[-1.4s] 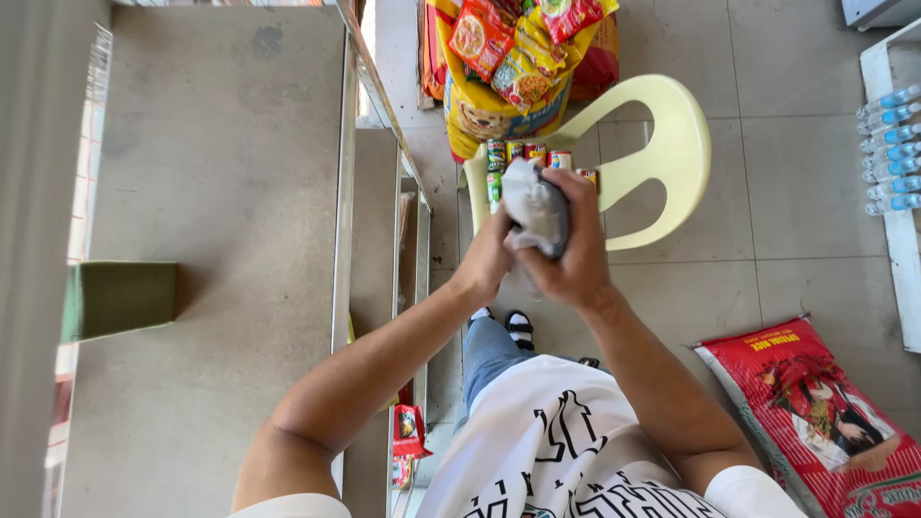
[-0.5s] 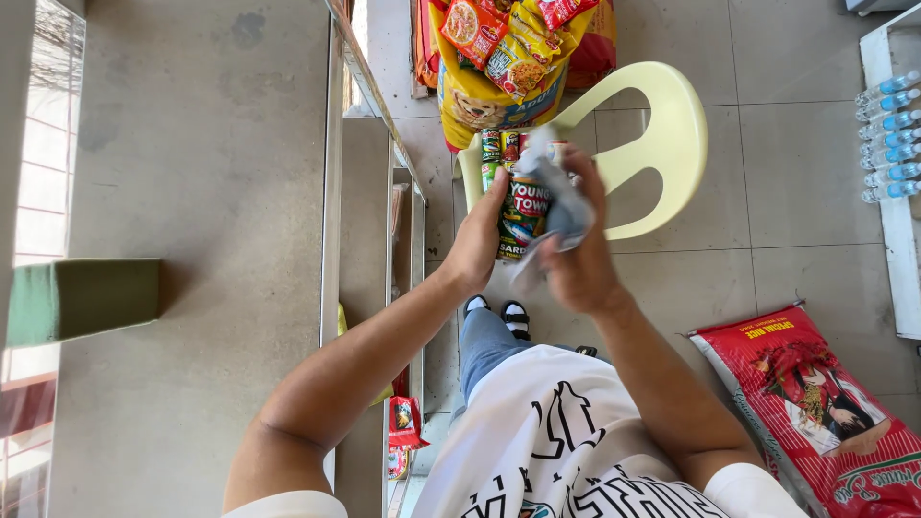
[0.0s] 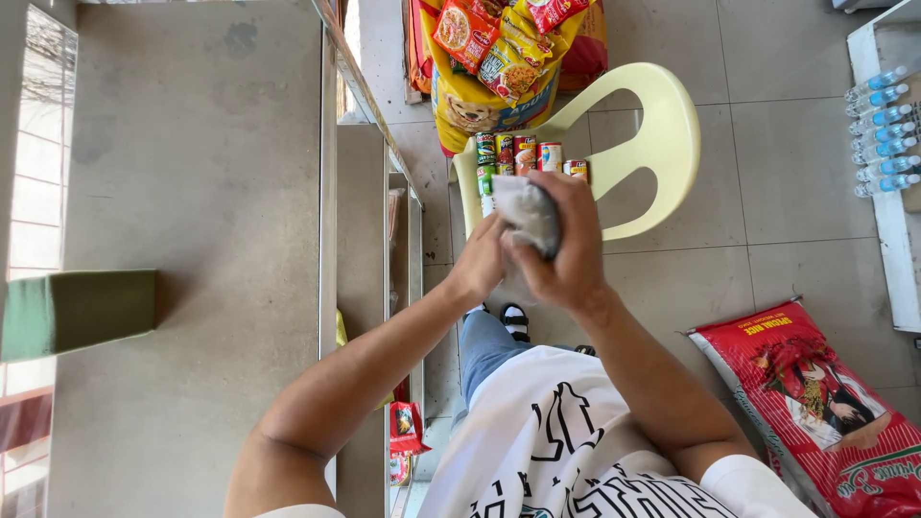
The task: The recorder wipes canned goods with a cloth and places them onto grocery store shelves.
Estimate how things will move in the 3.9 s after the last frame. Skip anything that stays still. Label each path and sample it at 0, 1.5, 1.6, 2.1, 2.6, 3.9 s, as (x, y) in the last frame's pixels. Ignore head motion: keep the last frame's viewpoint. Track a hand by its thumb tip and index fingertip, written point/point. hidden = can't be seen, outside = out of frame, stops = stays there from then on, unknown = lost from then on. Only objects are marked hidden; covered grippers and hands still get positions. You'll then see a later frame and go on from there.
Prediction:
green Young's Town sardine can: hidden (516, 253) (517, 250) (523, 236) (528, 223) (518, 207)
gray and white cloth: (527, 216) (548, 212) (537, 205) (527, 215) (581, 184) (585, 150)
left hand: (513, 207)/(525, 209) (533, 183)/(534, 177) (525, 196)/(528, 180) (522, 185)/(527, 184) (499, 170)/(528, 183) (500, 158)/(540, 186)
right hand: (499, 234)/(527, 175) (531, 198)/(543, 170) (507, 223)/(537, 168) (498, 251)/(529, 182) (578, 195)/(592, 153) (587, 149)/(603, 110)

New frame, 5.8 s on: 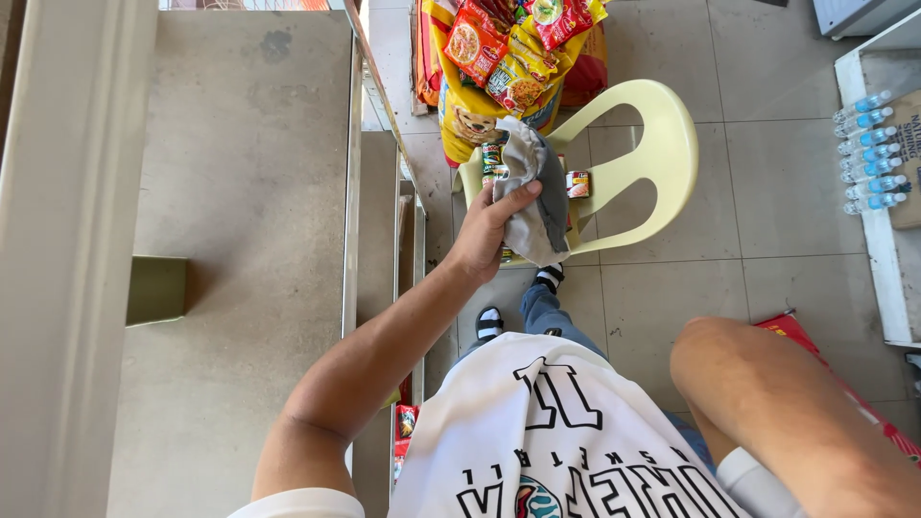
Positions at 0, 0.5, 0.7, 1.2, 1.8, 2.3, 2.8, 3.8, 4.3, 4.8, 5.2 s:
green Young's Town sardine can: hidden hidden (526, 241) (540, 232) (535, 211) (533, 219) (530, 228) (534, 216) (536, 211) (538, 215) (530, 212)
gray and white cloth: (532, 191) (550, 200) (555, 200) (586, 182) (599, 190) (554, 214) (563, 213) (559, 213) (546, 235) (653, 195) (561, 188)
left hand: (545, 181)/(534, 178) (556, 193)/(549, 185) (546, 188)/(546, 188) (527, 180)/(552, 197) (529, 174)/(549, 193) (520, 161)/(546, 176) (530, 157)/(536, 165) (537, 173)/(538, 182) (534, 182)/(545, 186) (523, 169)/(543, 189) (508, 163)/(532, 179)

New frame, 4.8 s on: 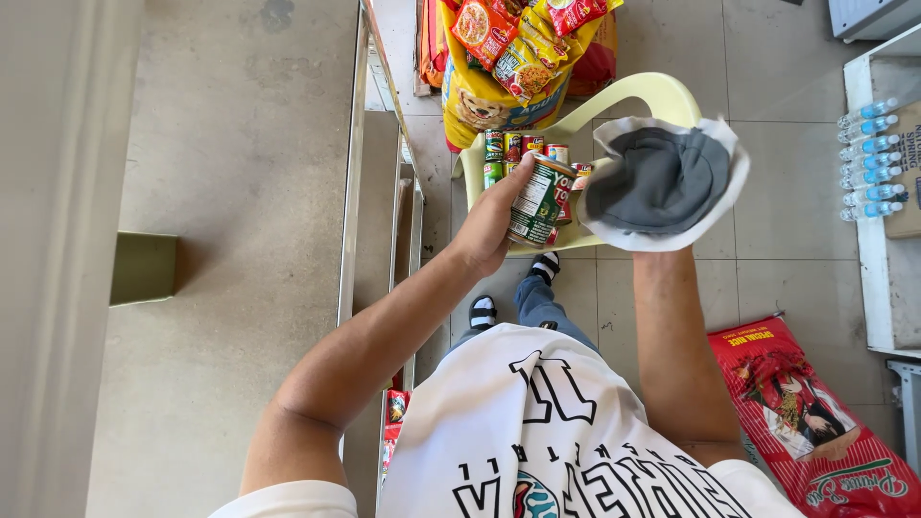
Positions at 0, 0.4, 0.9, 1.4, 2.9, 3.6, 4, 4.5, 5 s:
green Young's Town sardine can: (541, 201) (533, 199) (533, 206) hidden (542, 200) (537, 196) (543, 201) (553, 200) (560, 215)
gray and white cloth: (662, 183) (567, 173) (566, 186) (555, 203) (566, 198) (577, 188) (577, 204) (572, 215) (626, 183)
left hand: (527, 154)/(547, 175) (512, 147)/(536, 164) (506, 145)/(540, 163) (522, 153)/(551, 161) (536, 166)/(542, 172) (512, 144)/(538, 169) (518, 148)/(543, 169) (549, 160)/(552, 165) (547, 164)/(570, 183)
right hand: (647, 166)/(643, 148) (564, 218)/(597, 142) (533, 209)/(571, 142) (531, 227)/(561, 151) (527, 235)/(567, 162) (576, 223)/(606, 148) (538, 225)/(573, 160) (535, 243)/(568, 169) (657, 149)/(655, 139)

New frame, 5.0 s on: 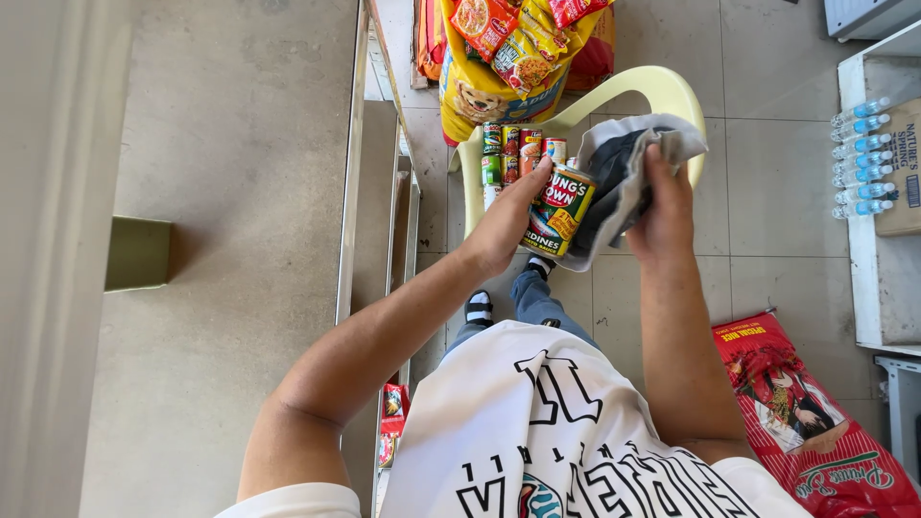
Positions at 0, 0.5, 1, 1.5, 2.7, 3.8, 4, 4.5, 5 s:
green Young's Town sardine can: (558, 211) (547, 203) (552, 209) (559, 226) (537, 241) (538, 231) (541, 233) (548, 238) (534, 223)
gray and white cloth: (625, 180) (606, 179) (567, 209) (625, 160) (560, 198) (566, 187) (559, 198) (609, 162) (593, 201)
left hand: (547, 160)/(568, 180) (539, 142)/(557, 167) (552, 163)/(550, 170) (561, 172)/(570, 185) (562, 167)/(560, 166) (541, 164)/(554, 177) (565, 159)/(561, 164) (592, 184)/(569, 183) (527, 156)/(543, 180)
right hand: (656, 146)/(655, 137) (572, 239)/(624, 161) (527, 254)/(566, 152) (634, 148)/(639, 128) (529, 232)/(557, 154) (535, 214)/(563, 164) (528, 240)/(566, 156) (581, 173)/(600, 166) (578, 236)/(624, 176)

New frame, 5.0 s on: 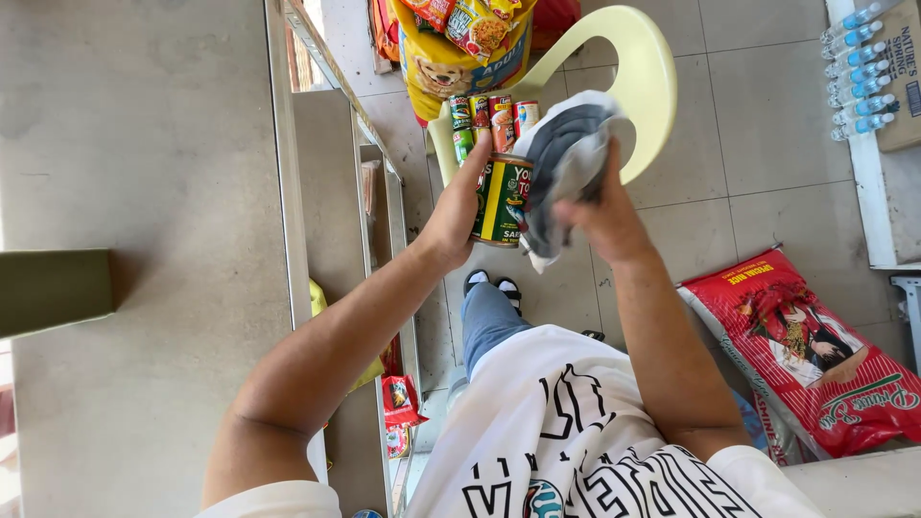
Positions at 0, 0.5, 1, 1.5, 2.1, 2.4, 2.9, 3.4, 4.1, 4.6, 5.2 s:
green Young's Town sardine can: (504, 200) (496, 203) (501, 212) (505, 181) (506, 191) (504, 190) (523, 201) (499, 186) (510, 200) (508, 180) (510, 190)
gray and white cloth: (566, 167) (526, 197) (556, 142) (578, 159) (540, 175) (536, 177) (586, 103) (536, 188) (551, 169) (568, 149) (538, 180)
left hand: (483, 130)/(509, 153) (472, 123)/(520, 147) (485, 135)/(520, 137) (486, 121)/(512, 145) (512, 125)/(509, 133) (502, 127)/(515, 138) (518, 132)/(534, 148) (488, 115)/(517, 145) (495, 127)/(519, 151) (490, 112)/(526, 145) (487, 112)/(527, 141)
right hand: (555, 206)/(595, 136) (492, 254)/(530, 149) (524, 154)/(563, 118) (614, 145)/(599, 135) (490, 211)/(524, 137) (491, 223)/(523, 125) (581, 87)/(593, 87) (517, 231)/(540, 128) (516, 214)/(540, 144) (587, 166)/(583, 123) (504, 235)/(536, 129)

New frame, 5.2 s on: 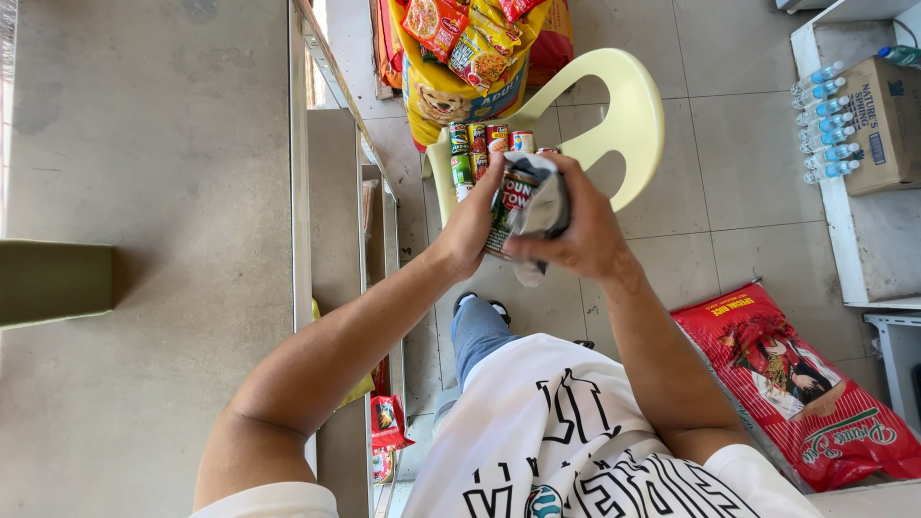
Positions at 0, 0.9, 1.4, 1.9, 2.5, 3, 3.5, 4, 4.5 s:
green Young's Town sardine can: (511, 213) (509, 205) (498, 210) (504, 209) (500, 200) (495, 203) (505, 210) (505, 199) (509, 196)
gray and white cloth: (538, 204) (572, 171) (534, 192) (536, 203) (580, 165) (520, 203) (537, 193) (539, 180) (534, 193)
left hand: (492, 139)/(528, 168) (507, 159)/(525, 176) (492, 139)/(523, 165) (476, 128)/(532, 160) (463, 136)/(521, 172) (475, 145)/(511, 159) (482, 149)/(516, 169) (483, 141)/(522, 162) (490, 140)/(521, 157)
right hand: (504, 255)/(537, 157) (594, 186)/(592, 157) (508, 219)/(538, 146) (496, 263)/(530, 159) (599, 182)/(595, 142) (498, 236)/(522, 155) (513, 216)/(534, 158) (516, 200)/(535, 150) (502, 231)/(530, 154)

